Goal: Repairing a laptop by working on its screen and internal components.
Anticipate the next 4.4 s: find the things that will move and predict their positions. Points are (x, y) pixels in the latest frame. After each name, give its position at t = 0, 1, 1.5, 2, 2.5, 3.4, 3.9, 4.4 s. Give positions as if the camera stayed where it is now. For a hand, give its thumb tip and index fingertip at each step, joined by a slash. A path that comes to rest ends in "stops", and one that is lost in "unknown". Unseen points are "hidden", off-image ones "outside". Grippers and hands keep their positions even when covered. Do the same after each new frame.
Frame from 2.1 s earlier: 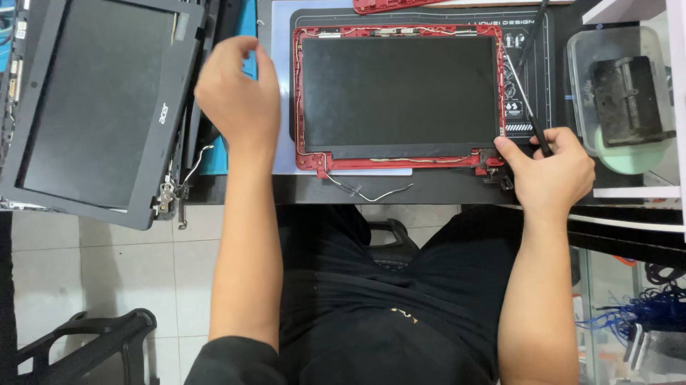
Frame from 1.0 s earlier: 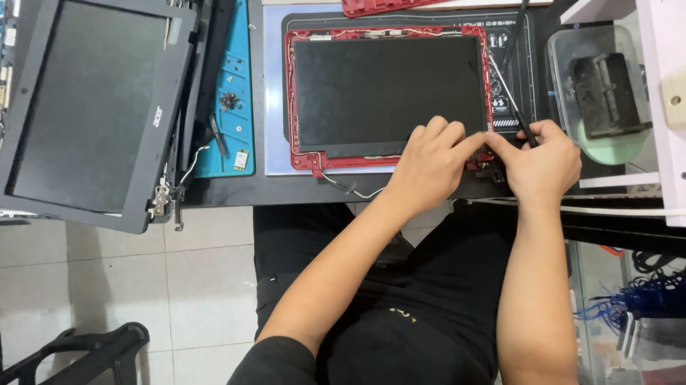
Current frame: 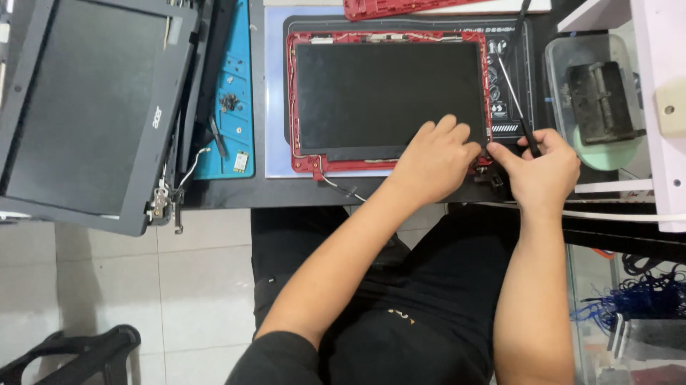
long screwdriver with black handle and blue cap: (523, 121) (540, 211) (540, 211) (541, 212) (569, 202) (575, 203) (590, 203) (617, 184)
left hand: (465, 162)/(466, 159) (460, 153)/(463, 144) (460, 156)/(466, 148) (455, 158)/(467, 154) (459, 162)/(468, 154) (468, 169)/(483, 161) (483, 185)/(495, 139) (479, 202)/(487, 161)
right hand: (491, 147)/(521, 147) (554, 235)/(568, 231) (553, 235)/(565, 228) (559, 230)/(566, 226) (620, 219)/(634, 216) (605, 211)/(654, 209) (631, 217)/(630, 218) (669, 217)/(643, 218)

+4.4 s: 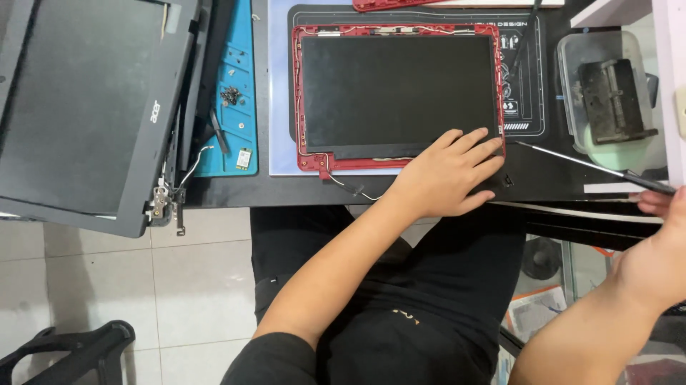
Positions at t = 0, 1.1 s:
long screwdriver with black handle and blue cap: (626, 176) (609, 122)
left hand: (489, 194)/(499, 153) (490, 180)/(491, 159)
right hand: (679, 209)/(651, 210) (658, 115)/(646, 124)

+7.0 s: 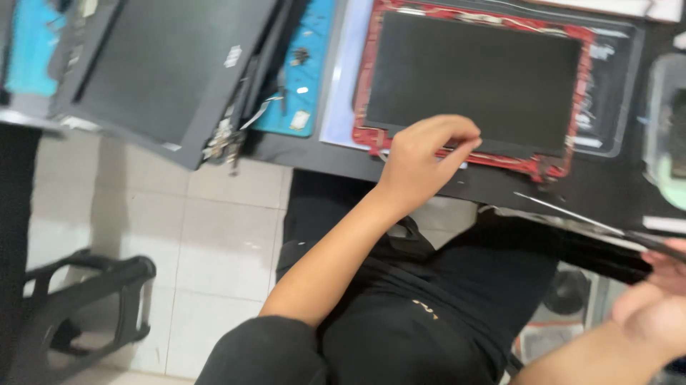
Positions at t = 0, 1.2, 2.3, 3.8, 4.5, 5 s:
long screwdriver with black handle and blue cap: (628, 234) (596, 222) (590, 224) (591, 228) (584, 228) (580, 225)
left hand: (472, 139)/(467, 130) (488, 182)/(476, 175) (487, 186)/(475, 179) (483, 180)/(486, 172) (474, 184)/(484, 178) (484, 191)/(491, 173)
right hand: outside/(667, 259) (661, 240)/outside (648, 237)/(676, 238) (653, 255)/outside (634, 253)/(664, 251) (631, 241)/(666, 239)

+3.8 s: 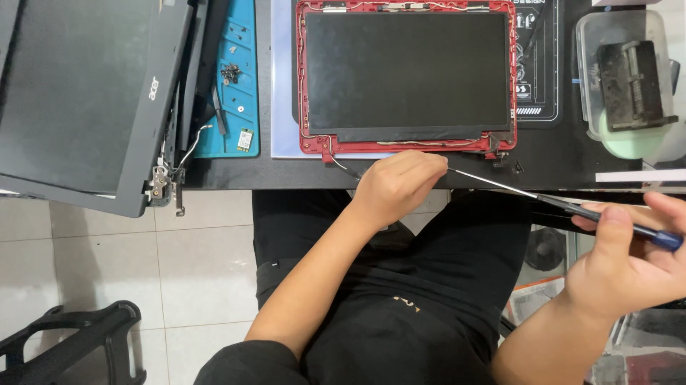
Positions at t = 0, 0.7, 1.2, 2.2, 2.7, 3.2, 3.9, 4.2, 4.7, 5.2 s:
long screwdriver with black handle and blue cap: (553, 201) (546, 203) (542, 200) (553, 199) (553, 199) (559, 198) (559, 198) (558, 197) (564, 198) (646, 137)
tiny dark screw: hidden hidden hidden (446, 171) (447, 170) (447, 169) (442, 167) (443, 170) (446, 167) (530, 130)
left hand: (441, 173)/(442, 165) (435, 177)/(443, 171) (445, 183)/(447, 164) (445, 175)/(440, 162) (442, 173)/(447, 160) (443, 174)/(442, 162) (434, 171)/(437, 164) (434, 173)/(437, 167) (440, 177)/(448, 146) (493, 173)/(505, 119)
right hand: (613, 219)/(644, 206) (596, 221)/(623, 214) (590, 209)/(622, 202) (609, 217)/(641, 202) (609, 216)/(641, 201) (618, 220)/(646, 202) (625, 214)/(646, 201) (620, 212)/(646, 201) (627, 215)/(658, 200) outside

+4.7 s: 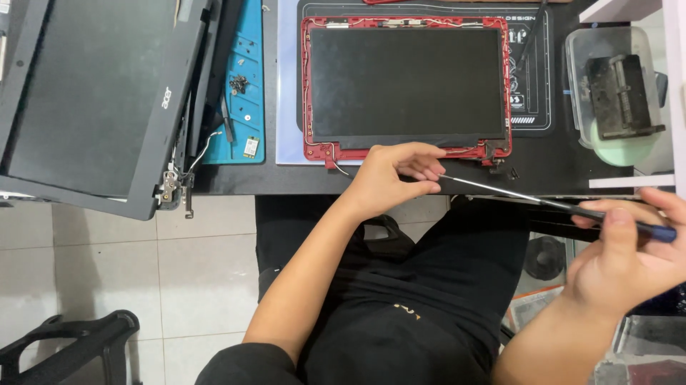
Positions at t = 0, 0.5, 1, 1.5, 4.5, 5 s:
long screwdriver with black handle and blue cap: (553, 204) (627, 147) (614, 131) (602, 117) hidden hidden
tiny dark screw: (441, 175) (520, 141) (514, 137) hidden hidden hidden
left hand: (435, 184)/(443, 155) (485, 180)/(495, 129) (487, 186)/(497, 135) (487, 188)/(495, 137) (442, 156)/(465, 135) (256, 105)/(257, 75)
right hand: (612, 219)/(640, 205) outside (678, 123)/(648, 115) (659, 99)/(629, 88) unknown

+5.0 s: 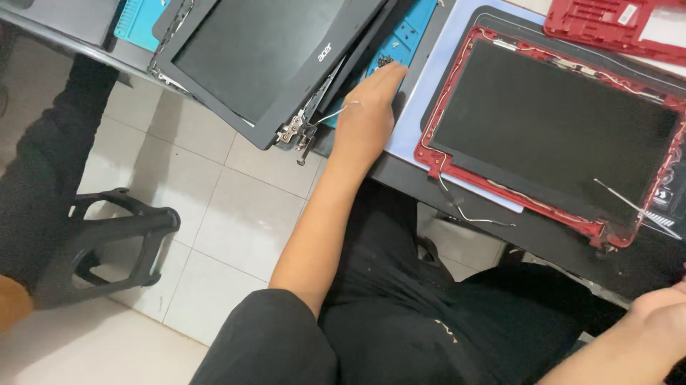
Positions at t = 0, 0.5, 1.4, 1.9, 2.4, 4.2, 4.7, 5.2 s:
long screwdriver with black handle and blue cap: hidden (665, 255) (660, 270) (667, 280) (632, 280) hidden (600, 276) (524, 282)
left hand: (386, 94)/(403, 69) (381, 86)/(387, 61) (380, 76)/(385, 66) (380, 79)/(383, 69) (380, 81)/(383, 70) (400, 81)/(394, 67) (430, 109)/(436, 97) (557, 238)/(586, 217)

